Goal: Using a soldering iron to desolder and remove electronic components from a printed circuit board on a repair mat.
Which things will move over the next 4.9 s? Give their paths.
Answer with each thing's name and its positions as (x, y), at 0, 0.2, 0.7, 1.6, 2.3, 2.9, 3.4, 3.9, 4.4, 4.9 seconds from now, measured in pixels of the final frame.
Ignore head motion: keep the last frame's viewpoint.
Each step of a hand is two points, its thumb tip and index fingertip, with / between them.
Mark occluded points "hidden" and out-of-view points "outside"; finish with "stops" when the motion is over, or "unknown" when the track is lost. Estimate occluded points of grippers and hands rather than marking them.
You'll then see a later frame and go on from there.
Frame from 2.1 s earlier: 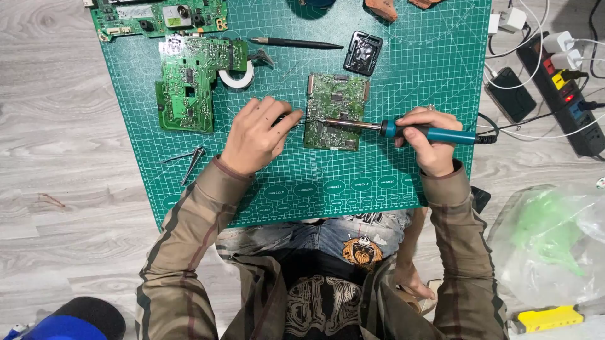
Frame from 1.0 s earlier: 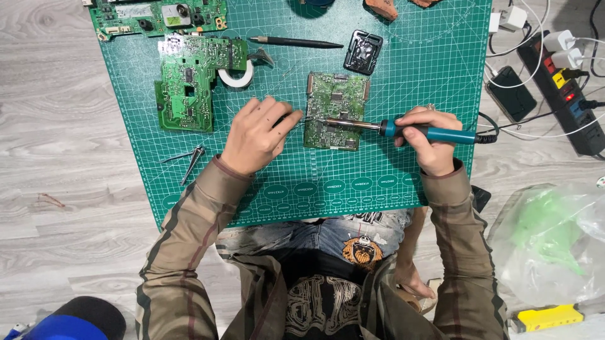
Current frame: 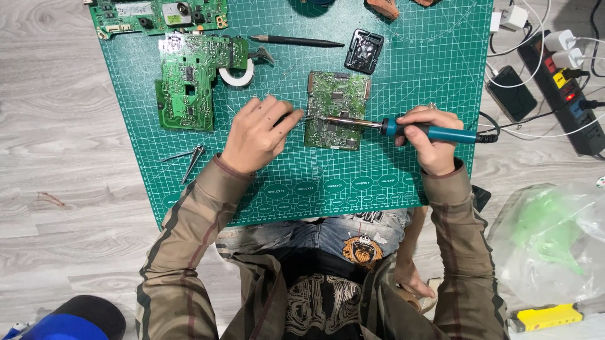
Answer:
teal-handled soldering iron: (397, 127) (397, 129) (397, 129) (399, 129) (410, 124) (425, 113) (432, 111) (441, 108) stops
small rectangular green circuit board: (337, 110) (337, 110) (337, 110) (337, 110) (337, 110) (342, 113) (345, 113) (335, 102) (319, 96) (301, 89)
left hand: (290, 111)/(301, 113) (291, 112)/(301, 112) (292, 110)/(302, 112) (290, 111)/(302, 112) (293, 111)/(301, 110) (303, 126)/(303, 124) (306, 105)/(311, 102) (310, 129)/(315, 122) (298, 120)/(300, 115) (302, 128)/(308, 120)
right hand: (406, 127)/(399, 125) (407, 128)/(400, 125) (406, 127)/(399, 125) (407, 128)/(399, 125) (424, 122)/(413, 118) (446, 110)/(432, 108) (454, 106)/(440, 105) (463, 104)/(449, 101) (466, 100)/(452, 98) (462, 103)/(449, 101)

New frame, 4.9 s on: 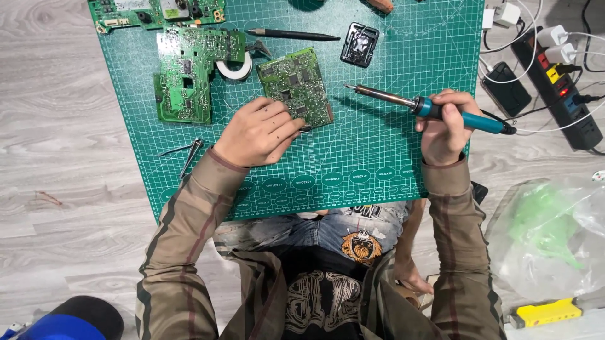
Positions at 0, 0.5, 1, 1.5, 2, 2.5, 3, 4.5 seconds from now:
teal-handled soldering iron: (428, 109) (428, 109) (427, 108) (424, 109) (421, 92) (407, 85) (403, 87) (399, 84)
dark metal tweezers: hidden (271, 136) (258, 134) (273, 113) (290, 91) hidden hidden hidden
left hand: (296, 127)/(303, 120) (287, 136)/(270, 129) (266, 142)/(265, 131) (289, 103)/(296, 106) (298, 76)/(303, 79) (288, 73)/(298, 78) (299, 74)/(305, 81) (293, 76)/(300, 78)
right hand: (451, 104)/(439, 103) (451, 105)/(438, 104) (452, 103)/(438, 103) (443, 104)/(431, 102) (443, 84)/(429, 87) (431, 69)/(415, 80) (424, 70)/(409, 79) (420, 68)/(407, 78)

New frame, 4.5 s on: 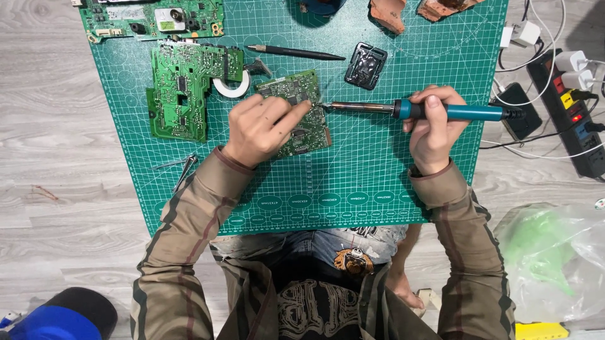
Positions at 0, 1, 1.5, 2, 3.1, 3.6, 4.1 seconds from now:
teal-handled soldering iron: (411, 110) (409, 106) (409, 105) (409, 106) (409, 106) (442, 99) (495, 84)
dark metal tweezers: hidden (275, 115) (277, 110) (279, 109) (283, 108) (267, 103) hidden
left hand: (299, 103)/(306, 104) (283, 116)/(279, 100) (282, 112)/(280, 101) (285, 110)/(283, 103) (287, 105)/(290, 98) (277, 96)/(279, 83) (271, 90)/(267, 79)
right hand: (435, 96)/(420, 103) (428, 92)/(415, 98) (428, 92)/(415, 99) (428, 93)/(414, 99) (427, 91)/(415, 99) (474, 86)/(455, 90) (536, 79)/(516, 80)

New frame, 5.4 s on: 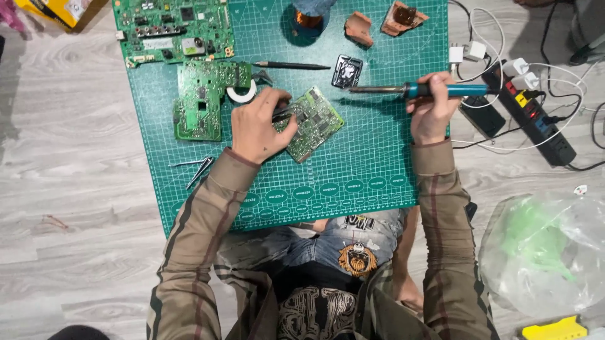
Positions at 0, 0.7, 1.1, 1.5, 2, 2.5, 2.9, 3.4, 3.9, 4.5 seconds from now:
teal-handled soldering iron: (416, 91) (407, 97) (406, 95) (405, 94) (405, 91) (404, 87) (407, 83) (406, 82) (409, 82) (419, 78)
dark metal tweezers: (281, 115) (280, 106) (277, 103) (276, 103) (276, 102) (275, 100) (270, 103) (272, 104) (276, 104) (269, 98)
left hand: (294, 115)/(290, 99) (282, 107)/(287, 87) (280, 106)/(285, 88) (279, 105)/(283, 89) (279, 104)/(284, 88) (278, 103)/(283, 86) (276, 102)/(281, 85) (277, 104)/(281, 89) (293, 101)/(283, 87) (272, 89)/(278, 92)
right hand: (441, 77)/(429, 82) (428, 78)/(420, 89) (423, 78)/(414, 89) (423, 77)/(417, 87) (423, 74)/(416, 85) (425, 70)/(417, 80) (426, 68)/(417, 78) (424, 66)/(416, 77) (428, 63)/(420, 76) (443, 61)/(433, 71)

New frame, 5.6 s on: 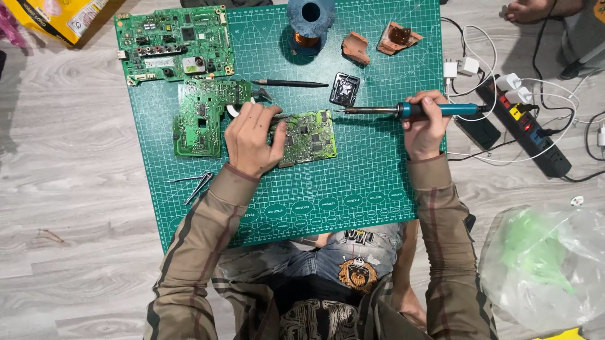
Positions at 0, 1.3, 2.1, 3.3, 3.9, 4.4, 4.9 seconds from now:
teal-handled soldering iron: (408, 110) (409, 106) (404, 103) (395, 131) (383, 135) (384, 140) (381, 146)
dark metal tweezers: (276, 119) (267, 120) (271, 121) (269, 128) (269, 132) (259, 121) (258, 121)
left hand: (284, 118)/(281, 111) (269, 114)/(282, 104) (265, 114)/(276, 112) (270, 116)/(281, 108) (268, 114)/(280, 110) (264, 104)/(270, 97) (264, 104)/(269, 99)
right hand: (430, 96)/(419, 103) (437, 103)/(426, 107) (433, 102)/(423, 108) (419, 149)/(410, 145) (402, 163)/(389, 160) (398, 161)/(392, 154) (392, 157)/(387, 151)

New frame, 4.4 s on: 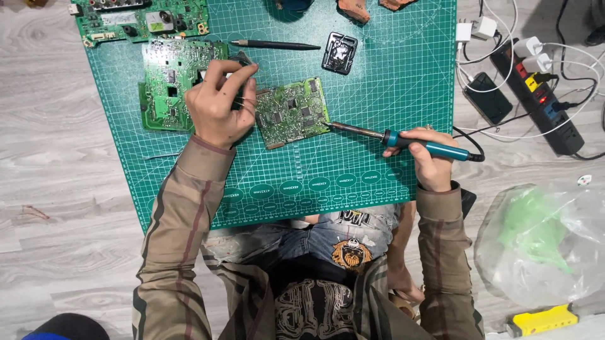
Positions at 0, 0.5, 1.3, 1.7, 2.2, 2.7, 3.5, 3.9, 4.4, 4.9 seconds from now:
teal-handled soldering iron: (397, 140) (392, 143) (443, 55) (422, 23) (410, 10) (463, 271) stops
dark metal tweezers: (243, 97) (242, 96) (229, 102) (225, 112) (226, 111) (215, 104) (202, 115) (11, 100) (83, 67) (97, 81)
left hand: (250, 75)/(256, 66) (249, 75)/(255, 68) (235, 85)/(242, 78) (231, 98)/(239, 87) (234, 94)/(241, 83) (221, 85)/(229, 79) (211, 108)/(223, 96) (10, 88)/(11, 76) (97, 55)/(70, 36) (106, 73)/(85, 56)
right hand: (409, 146)/(403, 135) (403, 139)/(398, 131) (482, 36)/(459, 36) (467, 9)/(441, 12) (443, 5)/(404, 8) (441, 310)/(433, 327) outside (588, 224)/outside (487, 69)/(491, 57) (484, 78)/(500, 59)

